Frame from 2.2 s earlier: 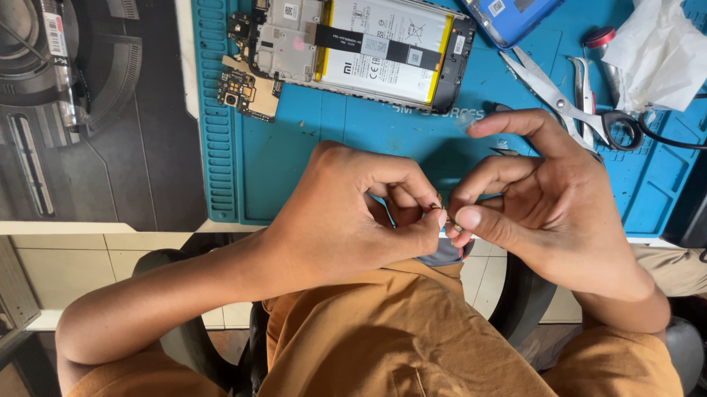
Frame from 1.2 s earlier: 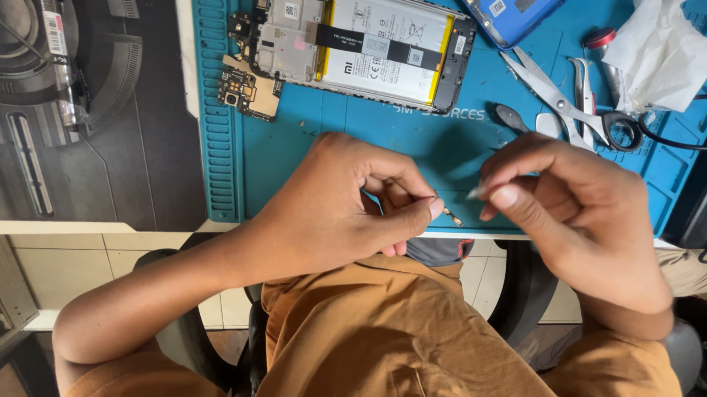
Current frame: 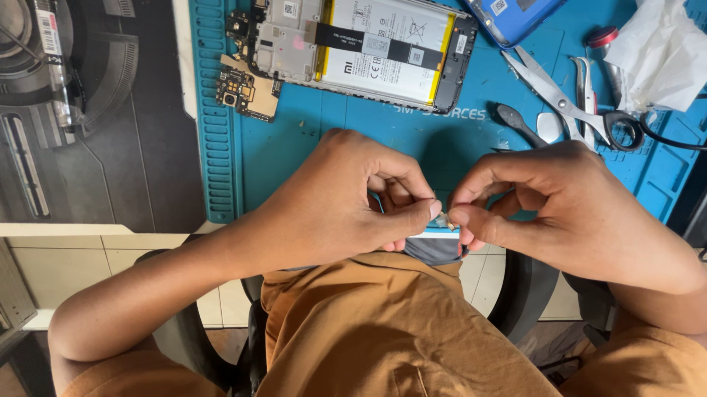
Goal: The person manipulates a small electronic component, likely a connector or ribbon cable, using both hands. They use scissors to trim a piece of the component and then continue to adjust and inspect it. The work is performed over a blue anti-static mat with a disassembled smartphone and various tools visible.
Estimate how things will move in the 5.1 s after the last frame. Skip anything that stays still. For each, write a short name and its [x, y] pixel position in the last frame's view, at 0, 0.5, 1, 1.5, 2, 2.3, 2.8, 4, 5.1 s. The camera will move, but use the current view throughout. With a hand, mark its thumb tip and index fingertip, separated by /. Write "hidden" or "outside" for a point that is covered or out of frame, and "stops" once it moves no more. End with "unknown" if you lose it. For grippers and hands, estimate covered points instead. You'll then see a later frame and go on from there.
right hand: [470, 223]/[461, 212] [461, 225]/[458, 216] [458, 227]/[458, 217] [456, 228]/[458, 217] [457, 231]/[459, 218] [455, 229]/[458, 219] [456, 228]/[460, 223] [468, 226]/[461, 213] [484, 198]/[486, 164]

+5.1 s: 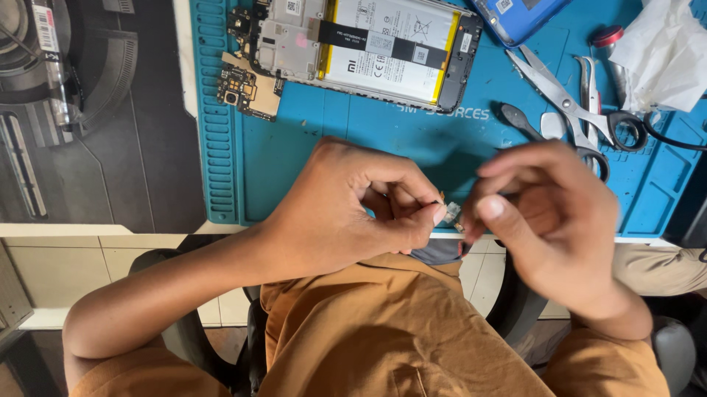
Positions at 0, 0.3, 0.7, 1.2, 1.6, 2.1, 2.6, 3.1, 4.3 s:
small black and gold flex cable: [451, 217] [452, 212] [452, 207] [455, 212] [457, 211] [453, 220] [451, 221] [445, 215] [433, 164]
small strip of clear tape: [452, 211] [455, 207] [456, 207] [459, 212] [460, 211] hidden hidden hidden [469, 181]
left hand: [438, 221]/[435, 214] [437, 217]/[441, 206] [440, 216]/[444, 207] [445, 229]/[443, 213] [440, 230]/[444, 205] [437, 233]/[445, 223] [437, 235]/[437, 222] [432, 229]/[428, 218] [419, 167]/[388, 167]
right hand: [486, 200]/[488, 167] [465, 220]/[492, 201] [464, 218]/[479, 204] [466, 216]/[481, 205] [466, 211]/[479, 204] [473, 222]/[455, 209] [463, 224]/[454, 218] [459, 213]/[460, 207] [491, 176]/[479, 175]

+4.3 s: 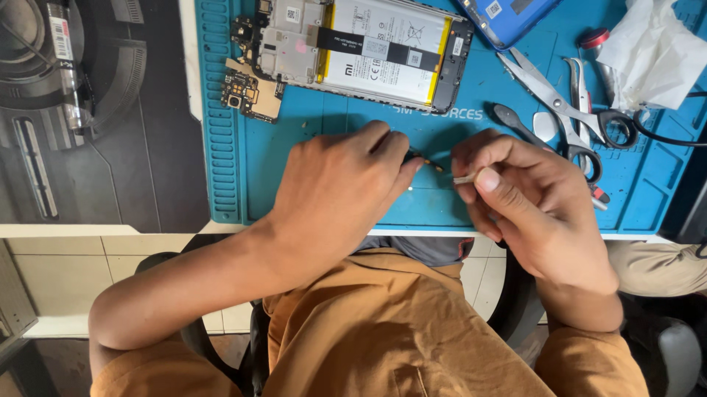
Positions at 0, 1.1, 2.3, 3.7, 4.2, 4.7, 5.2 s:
small strip of clear tape: [464, 179] [470, 203] [460, 196] [451, 196] [447, 185] [450, 180] [447, 178]
left hand: [415, 167]/[385, 167] [448, 218]/[451, 196] [439, 200]/[442, 195] [435, 196]/[435, 196] [427, 189]/[431, 186] [434, 198]/[427, 179] [429, 189]/[428, 180]
right hand: [484, 173]/[473, 173] [489, 198]/[473, 194] [470, 188]/[466, 188] [465, 189]/[459, 186] [476, 188]/[464, 194] [474, 180]/[465, 192] [466, 178]/[462, 180]

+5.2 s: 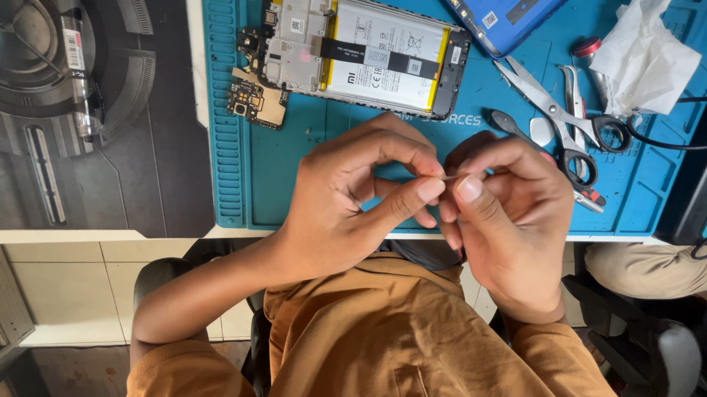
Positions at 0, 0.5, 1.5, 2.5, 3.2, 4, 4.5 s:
small strip of clear tape: [450, 178] [456, 194] [454, 196] [447, 194] [438, 190] [441, 184] [442, 190]
left hand: [432, 187]/[432, 179] [432, 201]/[436, 196] [436, 202]/[436, 199] [435, 198]/[430, 190] [429, 191]/[417, 186] [435, 190]/[416, 180] [432, 198]/[423, 194]
right hand: [467, 177]/[463, 180] [461, 198]/[473, 169] [450, 193]/[461, 193] [450, 194]/[453, 194] [444, 196]/[445, 188] [449, 188]/[450, 185] [450, 193]/[450, 191]

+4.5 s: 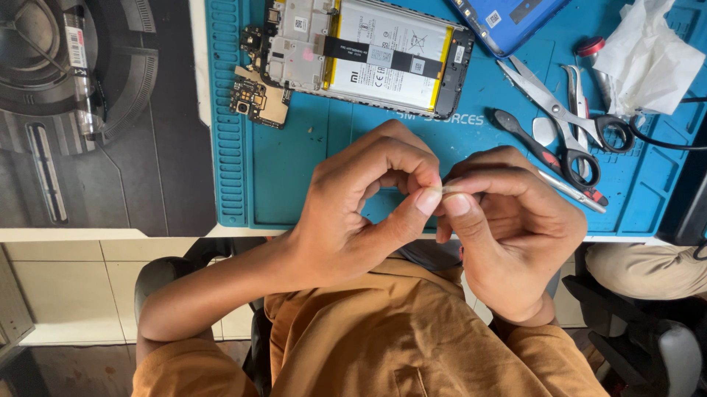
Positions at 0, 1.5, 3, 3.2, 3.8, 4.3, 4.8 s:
small black and gold flex cable: hidden hidden hidden [424, 158] [435, 165] [465, 184] [461, 173]
small strip of clear tape: [444, 190] [449, 189] [455, 160] [481, 142] [457, 124] [503, 149] [462, 181]
left hand: [433, 198]/[425, 193] [436, 196]/[442, 174] [428, 177]/[437, 158] [396, 161]/[425, 129] [395, 162]/[413, 145] [450, 191]/[458, 174] [446, 179]/[457, 161]
right hand: [452, 192]/[452, 190] [464, 188]/[456, 191] [466, 157]/[478, 153] [487, 141]/[498, 134] [439, 174]/[473, 126] [467, 193]/[518, 144] [477, 186]/[478, 177]

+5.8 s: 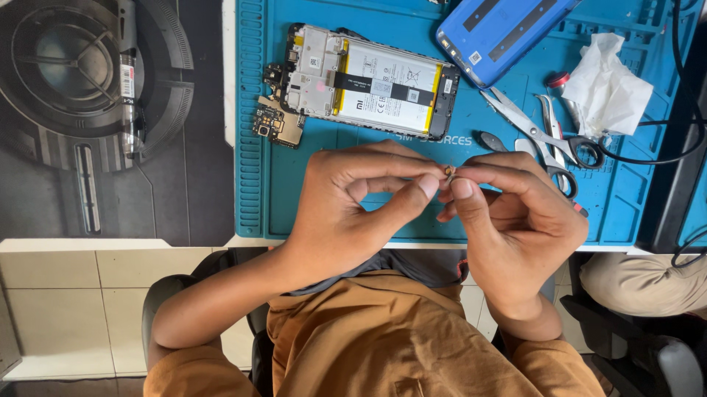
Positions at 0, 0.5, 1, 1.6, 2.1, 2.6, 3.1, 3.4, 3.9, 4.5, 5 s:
small black and gold flex cable: [449, 174] [447, 176] [449, 176] [448, 181] [449, 182] [452, 181] [450, 187] [450, 191] [451, 183] [456, 188] [458, 191]
left hand: [431, 187]/[443, 174] [435, 190]/[442, 174] [440, 195]/[443, 178] [442, 195]/[443, 179] [442, 199]/[445, 179] [443, 200]/[447, 179] [444, 197]/[444, 180] [441, 197]/[442, 179] [443, 193]/[444, 174] [445, 194]/[452, 178] [449, 198]/[454, 175]
right hand: [459, 179]/[461, 175] [458, 181]/[459, 176] [461, 183]/[465, 174] [465, 186]/[464, 175] [467, 187]/[463, 178] [458, 188]/[465, 180] [464, 188]/[462, 175] [476, 177]/[469, 170] [452, 192]/[473, 182] [459, 196]/[470, 184] [470, 196]/[465, 189]

